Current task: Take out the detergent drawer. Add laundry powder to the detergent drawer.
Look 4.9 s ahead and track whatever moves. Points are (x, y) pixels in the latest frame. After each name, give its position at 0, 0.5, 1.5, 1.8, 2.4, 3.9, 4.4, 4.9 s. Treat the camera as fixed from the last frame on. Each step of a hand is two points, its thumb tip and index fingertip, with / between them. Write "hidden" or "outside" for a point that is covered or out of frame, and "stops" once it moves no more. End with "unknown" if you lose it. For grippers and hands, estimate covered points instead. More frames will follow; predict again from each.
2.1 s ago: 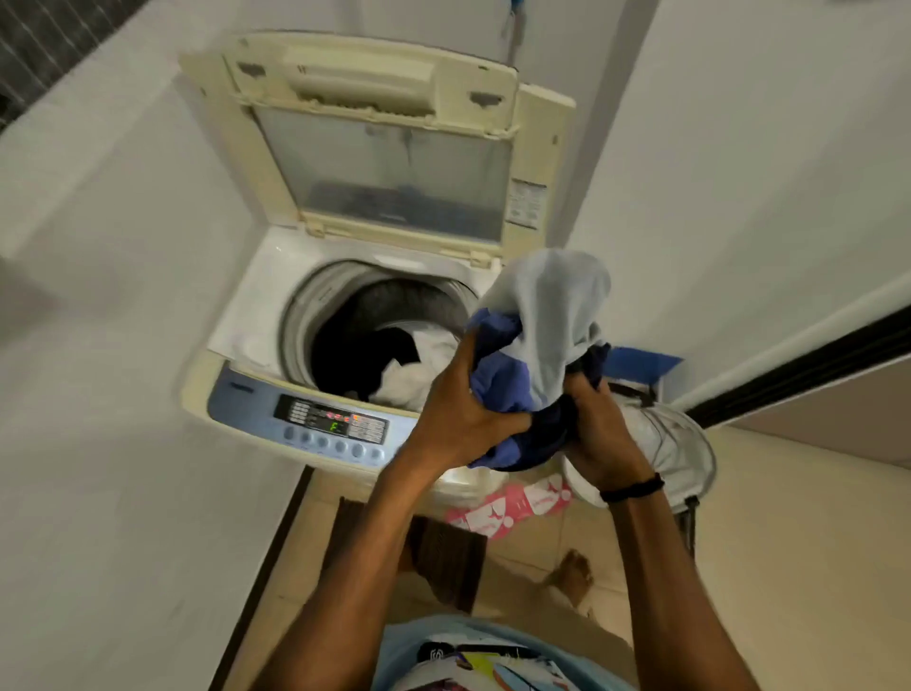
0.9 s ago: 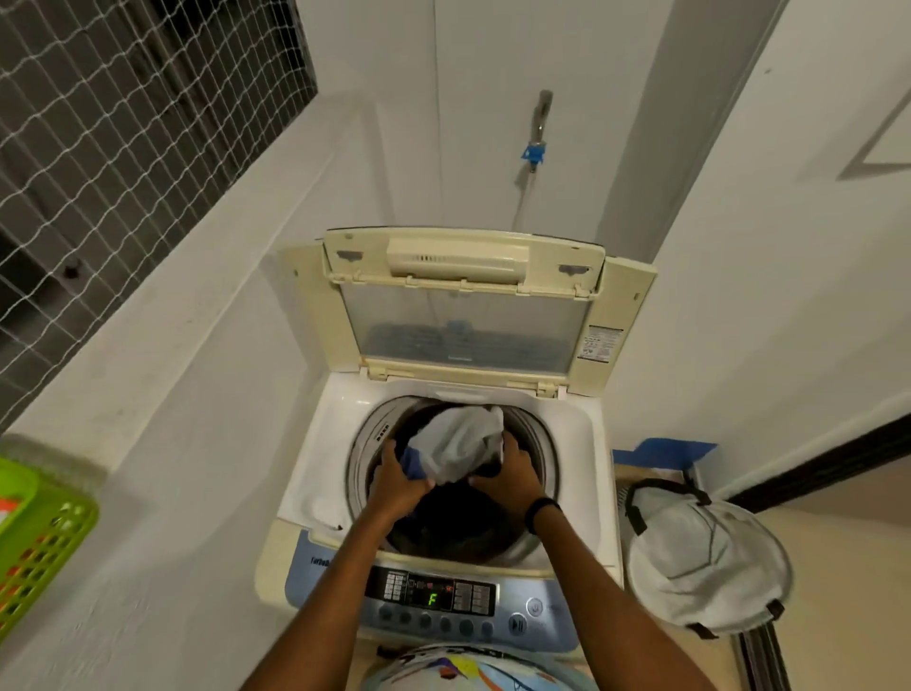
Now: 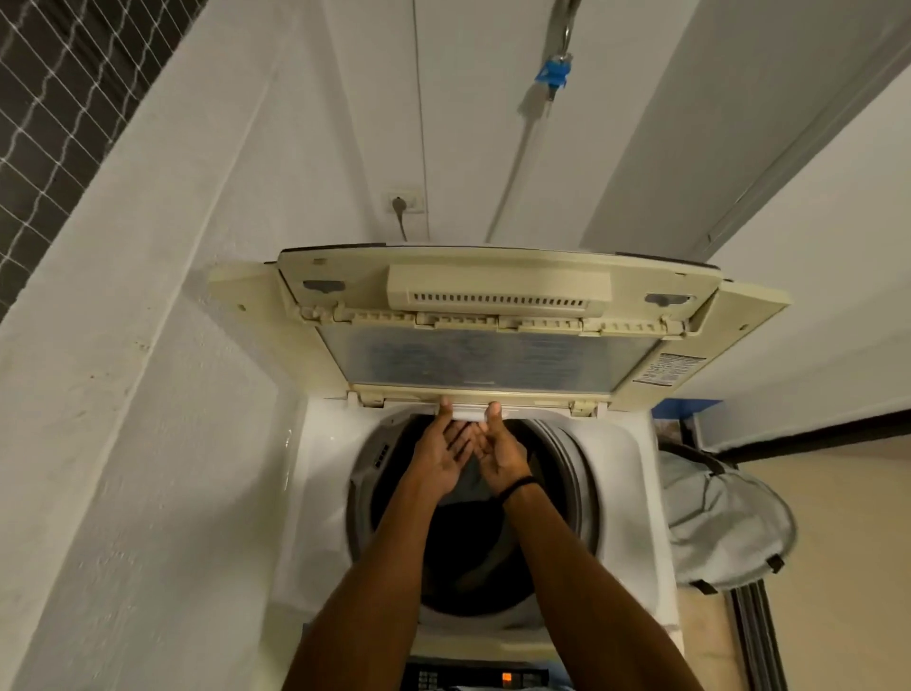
white detergent drawer: (468, 413) (470, 415) (471, 414) (470, 413) (470, 413) (475, 432) (462, 442) (462, 442)
left hand: (457, 403)/(468, 415) (455, 403)/(465, 410) (455, 404)/(464, 411) (455, 403)/(465, 410) (455, 402)/(467, 409) (452, 452)/(456, 473) (227, 558)/(210, 554) unknown
right hand: (488, 405)/(474, 415) (489, 407)/(483, 413) (488, 406)/(477, 413) (488, 408)/(480, 414) (488, 409)/(479, 415) (481, 449)/(482, 465) (347, 493)/(337, 489) outside

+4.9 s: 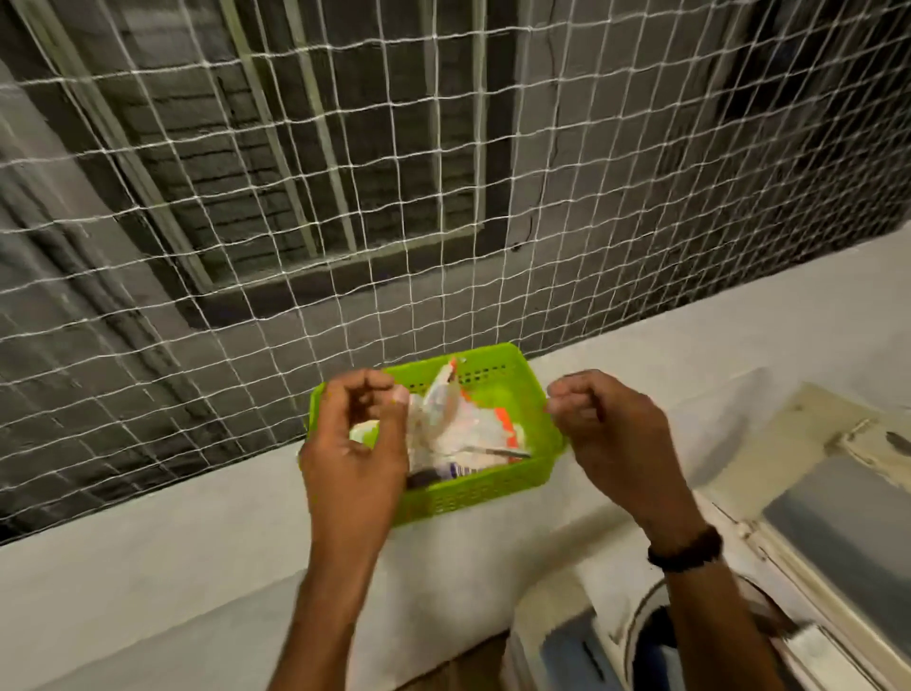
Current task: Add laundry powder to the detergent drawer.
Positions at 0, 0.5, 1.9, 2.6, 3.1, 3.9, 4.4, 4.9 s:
metal spoon: (491, 452) (491, 452) (465, 431) (490, 425) (505, 422) (543, 430) (664, 464) (812, 583)
left hand: (400, 394)/(391, 385) (428, 430)/(439, 403) (406, 429)/(436, 411) (410, 425)/(442, 413) (421, 434)/(451, 415) (454, 408)/(479, 383) (576, 414)/(601, 390) (741, 489)/(774, 478)
right hand: (571, 398)/(554, 399) (500, 431)/(497, 416) (497, 431)/(490, 424) (556, 423)/(528, 422) (573, 425)/(549, 424) (620, 446)/(594, 439) (754, 504)/(725, 487) outside/(880, 638)

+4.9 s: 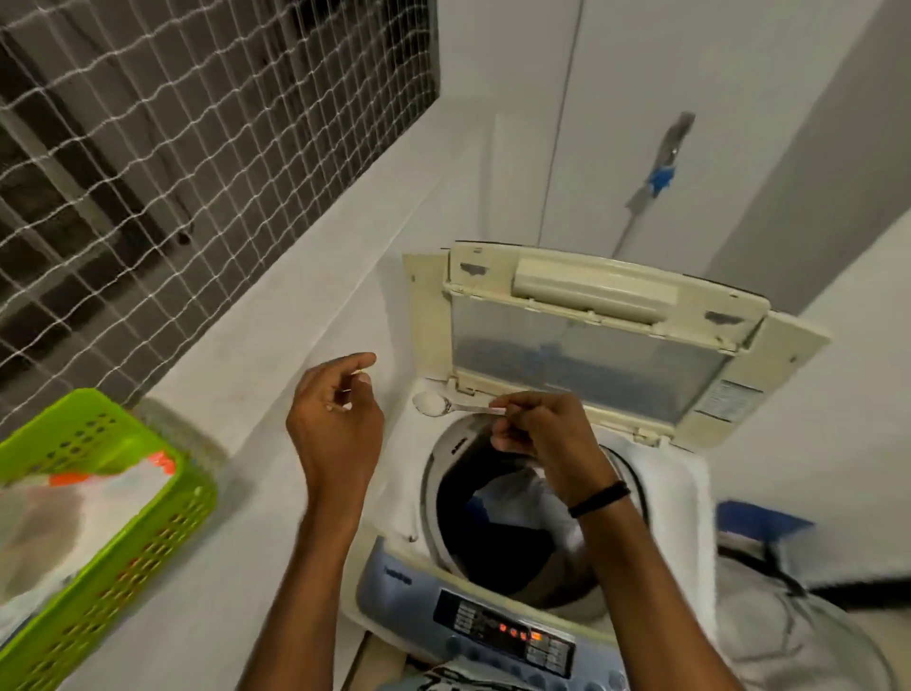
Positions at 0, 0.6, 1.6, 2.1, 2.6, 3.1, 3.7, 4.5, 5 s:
metal spoon: (457, 407) (562, 429) (562, 435) (515, 424) (310, 389) (85, 490) (96, 499) (66, 556) (62, 525)
white and orange laundry powder packet: (57, 534) (57, 534) (57, 534) (57, 534) (57, 534) (57, 534) (78, 527) (48, 543) (66, 532)
left hand: (365, 382)/(378, 358) (496, 433)/(503, 428) (499, 436)/(497, 425) (432, 392)/(433, 377) (143, 422)/(121, 393) outside outside outside outside
right hand: (522, 421)/(499, 414) (598, 452)/(586, 445) (586, 464)/(578, 442) (527, 431)/(522, 422) (368, 405)/(351, 395) (127, 441)/(118, 455) (107, 446)/(125, 442) (91, 493)/(87, 521) (132, 453)/(113, 477)

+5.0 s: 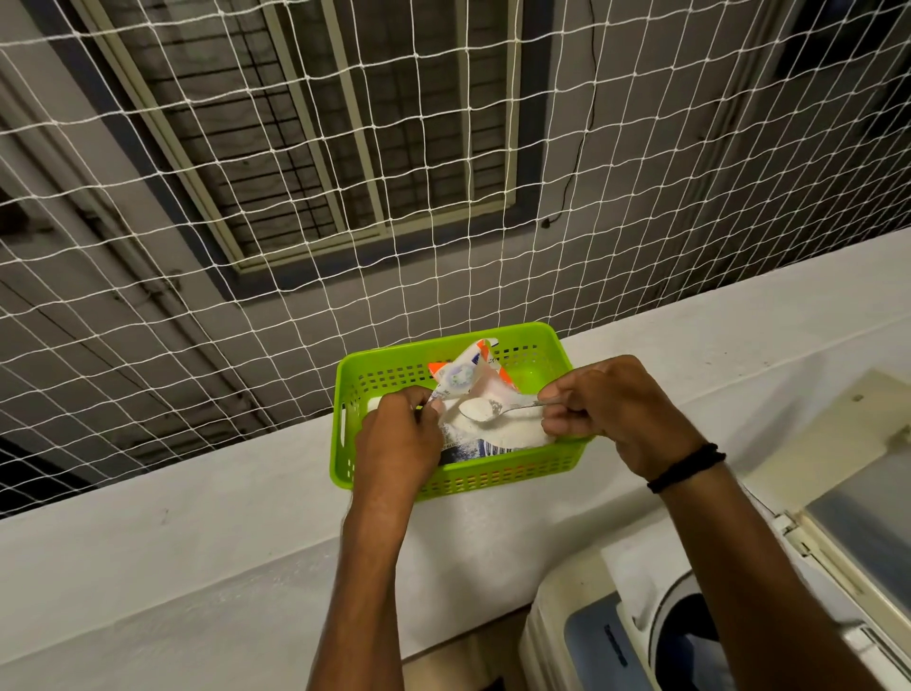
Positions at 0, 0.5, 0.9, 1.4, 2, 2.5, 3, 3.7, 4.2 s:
metal spoon: (504, 409) (520, 396) (532, 401) (588, 410) (798, 513) outside outside outside outside
left hand: (436, 394)/(441, 399) (445, 408)/(449, 388) (433, 390)/(435, 356) (509, 358)/(513, 338) (734, 434)/(744, 421) (841, 575)/(853, 570) (813, 661)/(809, 645) (837, 681)/(854, 674) (838, 659)/(828, 622)
right hand: (568, 395)/(547, 402) (592, 399)/(566, 397) (607, 408)/(578, 405) (679, 438)/(642, 422) (907, 585)/(873, 556) outside outside outside outside

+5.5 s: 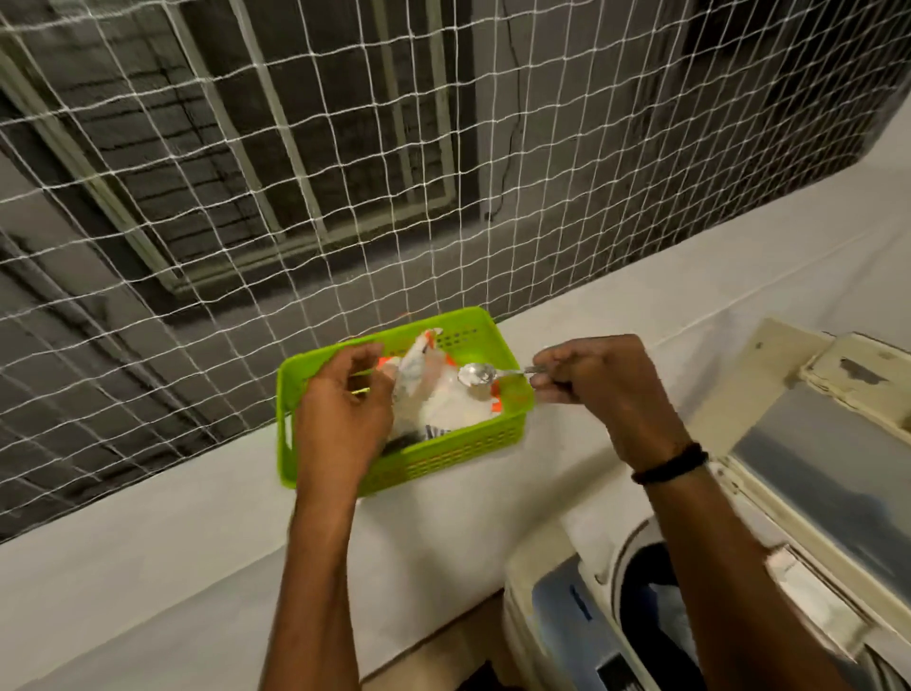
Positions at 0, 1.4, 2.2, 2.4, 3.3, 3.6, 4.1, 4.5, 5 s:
metal spoon: (500, 373) (438, 410) (473, 383) (484, 382) (713, 443) (826, 522) (882, 636) (857, 640) (854, 634)
left hand: (394, 367)/(386, 349) (396, 363)/(403, 366) (410, 380)/(410, 363) (412, 375)/(408, 349) (667, 381)/(670, 362) (765, 467)/(774, 455) (780, 573)/(793, 574) (778, 595)/(783, 573) (777, 595)/(795, 581)
right hand: (557, 369)/(538, 367) (454, 387)/(453, 402) (549, 391)/(520, 386) (557, 393)/(528, 388) (812, 504)/(773, 476) (901, 594)/(871, 562) (902, 689)/(899, 671) outside/(873, 662) outside/(871, 665)

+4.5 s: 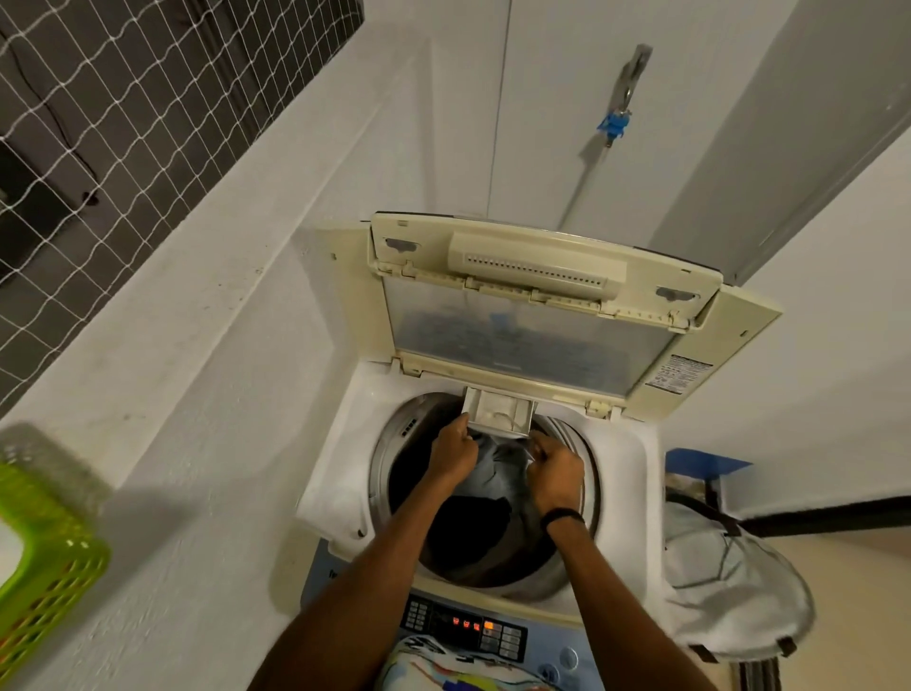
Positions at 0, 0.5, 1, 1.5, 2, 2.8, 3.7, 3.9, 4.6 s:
metal spoon: (515, 432) (513, 428) (466, 418) (239, 418) outside outside outside outside (306, 420)
white and orange laundry powder packet: (9, 553) (9, 553) (9, 553) (9, 553) (9, 553) outside outside outside outside
left hand: (467, 439)/(468, 416) (466, 440)/(475, 416) (410, 407)/(409, 381) (32, 482)/(26, 447) outside outside outside outside (217, 414)/(222, 396)
right hand: (540, 455)/(528, 438) (537, 459)/(528, 440) (497, 438)/(487, 429) (314, 428)/(291, 423) (2, 464)/outside outside outside outside (400, 419)/(371, 414)

